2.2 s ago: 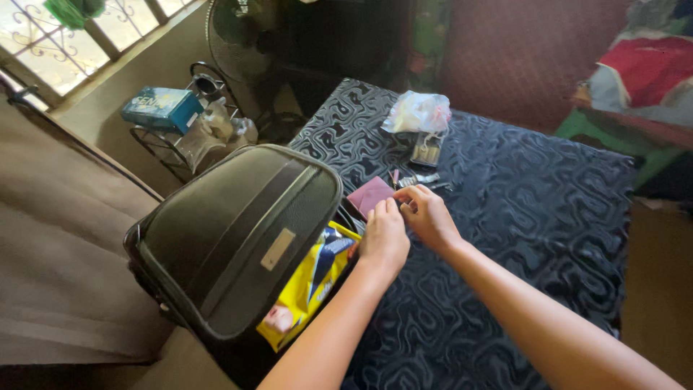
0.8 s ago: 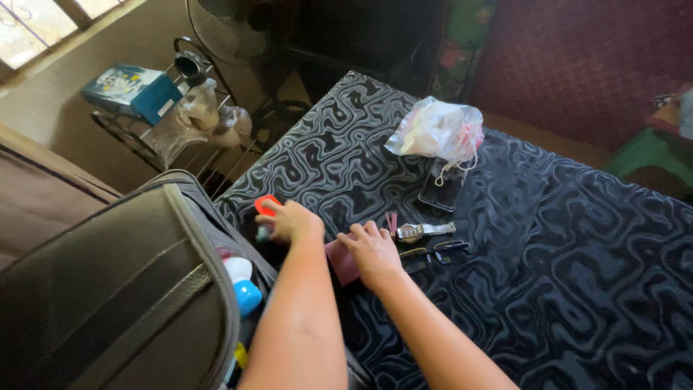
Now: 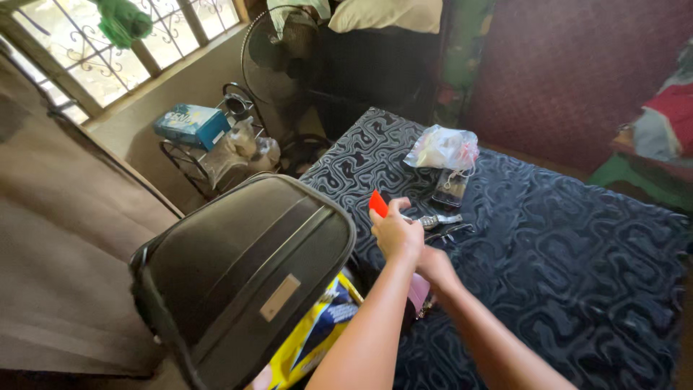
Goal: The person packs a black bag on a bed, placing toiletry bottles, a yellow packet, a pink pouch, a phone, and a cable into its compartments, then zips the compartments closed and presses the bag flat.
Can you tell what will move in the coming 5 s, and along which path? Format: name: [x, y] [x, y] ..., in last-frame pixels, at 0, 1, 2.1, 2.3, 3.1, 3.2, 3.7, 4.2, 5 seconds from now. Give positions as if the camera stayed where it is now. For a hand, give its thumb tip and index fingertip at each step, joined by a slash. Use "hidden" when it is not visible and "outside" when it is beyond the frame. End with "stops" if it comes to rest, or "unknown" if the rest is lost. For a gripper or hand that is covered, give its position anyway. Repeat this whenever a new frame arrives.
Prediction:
black soft suitcase: [249, 287] [257, 292] [240, 309] [240, 309] [250, 308] [253, 303] [255, 313] [262, 310] [261, 302]
red toiletry tube: [379, 208] [337, 286] hidden hidden hidden hidden [288, 300] [288, 300] hidden
pink wallet: [418, 292] [418, 313] [418, 313] [418, 313] [418, 313] [418, 313] [418, 313] [418, 284] [437, 273]
yellow wipes packet: [312, 336] [312, 336] [333, 321] [335, 317] [323, 332] [325, 330] [291, 379] stops
left hand: [415, 223]/[401, 201] [300, 302]/[311, 268] [312, 362]/[316, 316] [300, 340]/[320, 310] [306, 327]/[321, 303] [311, 329]/[324, 301] [284, 258]/[290, 245] [256, 231]/[269, 223] [353, 329]/[350, 299]
right hand: [413, 257]/[409, 264] [323, 286]/[359, 247] [347, 299]/[359, 277] [351, 295]/[357, 273] [379, 311]/[352, 266] [380, 303]/[354, 262] [405, 281]/[384, 260] [425, 299]/[434, 270] [443, 287]/[447, 280]

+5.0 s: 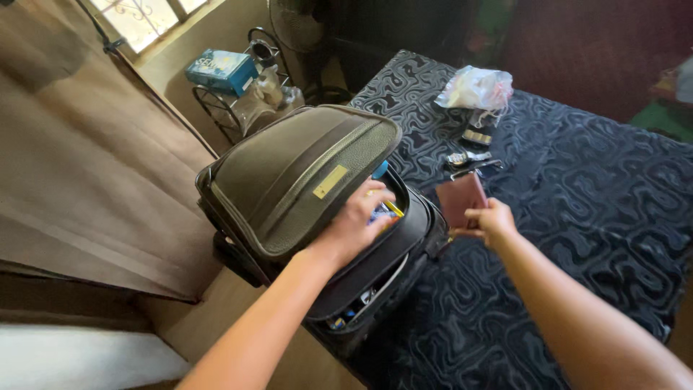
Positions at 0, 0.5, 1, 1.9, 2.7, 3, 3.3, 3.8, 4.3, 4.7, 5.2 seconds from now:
black soft suitcase: [309, 206] [308, 196] [308, 189] [306, 185] [308, 187] [308, 193] [295, 184] stops
pink wallet: [461, 199] [465, 191] [454, 233] [360, 259] [345, 287] [361, 292] stops
left hand: [393, 220]/[391, 196] [404, 252]/[423, 228] [386, 241]/[414, 214] [386, 234]/[411, 210] [390, 244]/[416, 218] [388, 263]/[420, 220] [410, 252]/[430, 219] [465, 204]/[469, 180] [470, 170]/[471, 153] [466, 185]/[469, 148] [466, 188]/[472, 153]
right hand: [466, 212]/[470, 206] [475, 201]/[477, 197] [455, 241]/[454, 237] [364, 258]/[365, 240] [362, 279]/[359, 264] [390, 294]/[386, 270] [453, 254]/[443, 231] [491, 184]/[488, 167] [487, 166]/[487, 153] [482, 161]/[485, 147] [469, 135]/[484, 103]

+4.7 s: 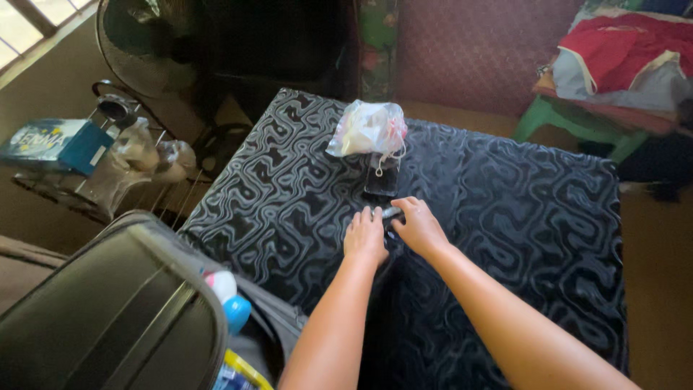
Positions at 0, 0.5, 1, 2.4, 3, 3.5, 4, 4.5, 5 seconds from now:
black soft suitcase: [114, 320] [114, 320] [114, 320] outside [141, 381] [156, 381] outside [139, 387] outside
clear plastic pouch with pink and white contents: [369, 129] [369, 129] [367, 133] [365, 318] [322, 283] [183, 363] outside hidden hidden
eyeglasses and silver wristwatch: [390, 219] [390, 228] [397, 225] hidden hidden [349, 294] stops
left hand: [382, 251]/[377, 207] [384, 255]/[382, 210] [389, 254]/[385, 211] [339, 243]/[325, 201] [172, 309]/[170, 276] [146, 293]/[162, 269] [144, 358]/[128, 320] [188, 387]/[190, 346] outside/[192, 330]
right hand: [394, 223]/[393, 204] [375, 187]/[383, 149] [385, 171]/[379, 162] [362, 330]/[345, 285] [318, 299]/[322, 274] [153, 349]/[169, 314] [120, 351]/[105, 321] [163, 359]/[156, 333] [223, 350]/[214, 323]

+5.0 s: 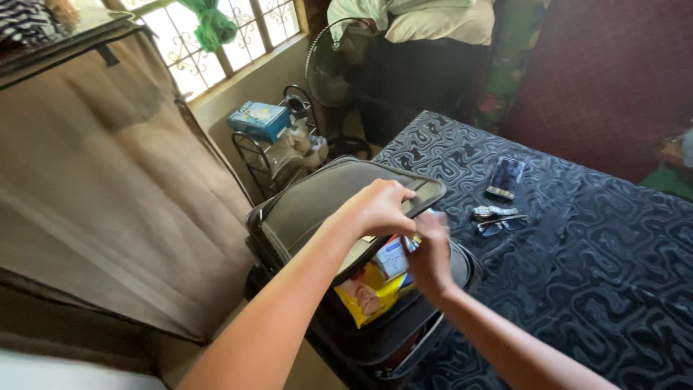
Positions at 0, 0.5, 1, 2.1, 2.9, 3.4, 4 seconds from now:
black smartphone: [505, 178] [505, 178] [505, 178] [505, 178] [513, 170] [506, 185] [509, 217]
eyeglasses and silver wristwatch: [496, 219] [496, 219] [496, 219] [513, 209] [498, 233] [490, 247] [502, 302]
left hand: [407, 230]/[414, 205] [414, 246]/[413, 207] [410, 277]/[404, 207] [496, 224]/[492, 214] [505, 239]/[500, 218] [495, 251]/[488, 249] [501, 307]/[495, 305]
right hand: [398, 242]/[400, 222] [412, 215]/[414, 206] [436, 222]/[432, 211] [520, 215]/[519, 206] [485, 191]/[526, 170] [489, 213]/[529, 188] [499, 256]/[528, 221]

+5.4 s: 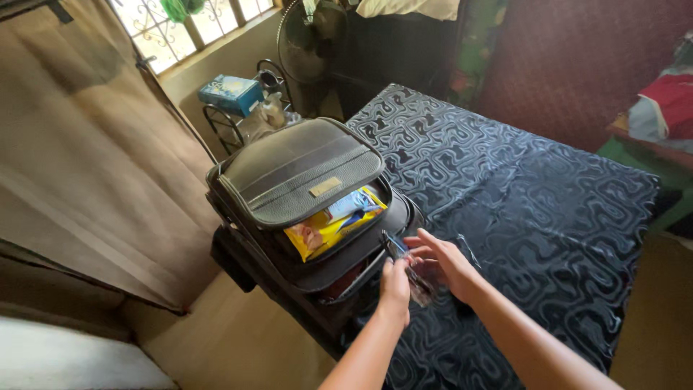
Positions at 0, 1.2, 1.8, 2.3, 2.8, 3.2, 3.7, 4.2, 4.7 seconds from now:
black soft suitcase: [309, 206] [302, 199] [307, 198] [308, 187] stops
eyeglasses and silver wristwatch: [405, 265] [397, 253] [401, 274] [356, 207] hidden hidden hidden hidden [348, 213]
left hand: [405, 257]/[412, 258] [337, 236]/[336, 203] [338, 192]/[334, 182] [358, 163]/[358, 160] [359, 162]/[360, 156] [356, 169]/[359, 160] [354, 172]/[357, 159] [354, 175]/[357, 162] [354, 176]/[355, 164]
right hand: [423, 237]/[409, 243] [395, 237]/[395, 229] [393, 260]/[397, 248] [349, 210]/[353, 196] [327, 205]/[328, 186] [337, 201]/[344, 178] [329, 224]/[333, 210] [355, 217]/[354, 210] [450, 293]/[474, 260]

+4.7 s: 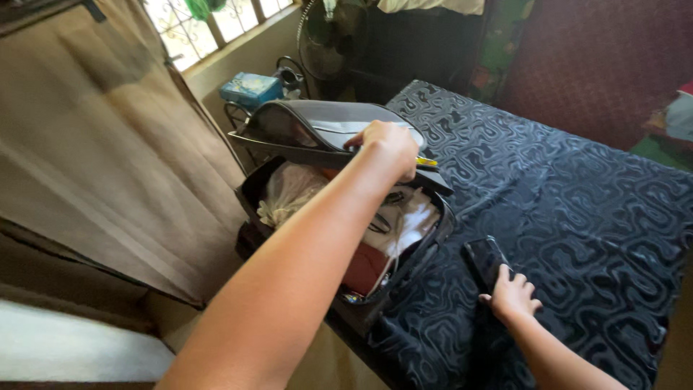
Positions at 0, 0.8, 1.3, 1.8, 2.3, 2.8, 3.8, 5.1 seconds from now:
black smartphone: [489, 266] [466, 232] [396, 207] hidden hidden hidden hidden hidden
left hand: [394, 174]/[393, 162] [393, 170]/[391, 158] [401, 172]/[397, 157] [402, 171]/[399, 156] [400, 183]/[397, 163] [400, 178]/[398, 162] [388, 191]/[389, 177] [385, 241]/[375, 215]
right hand: [480, 296]/[505, 263] [469, 267]/[487, 228] [375, 214]/[383, 181] [367, 193]/[363, 180] [367, 188]/[355, 180] [374, 187]/[385, 165] [396, 228]/[392, 200] [376, 137]/[387, 117]

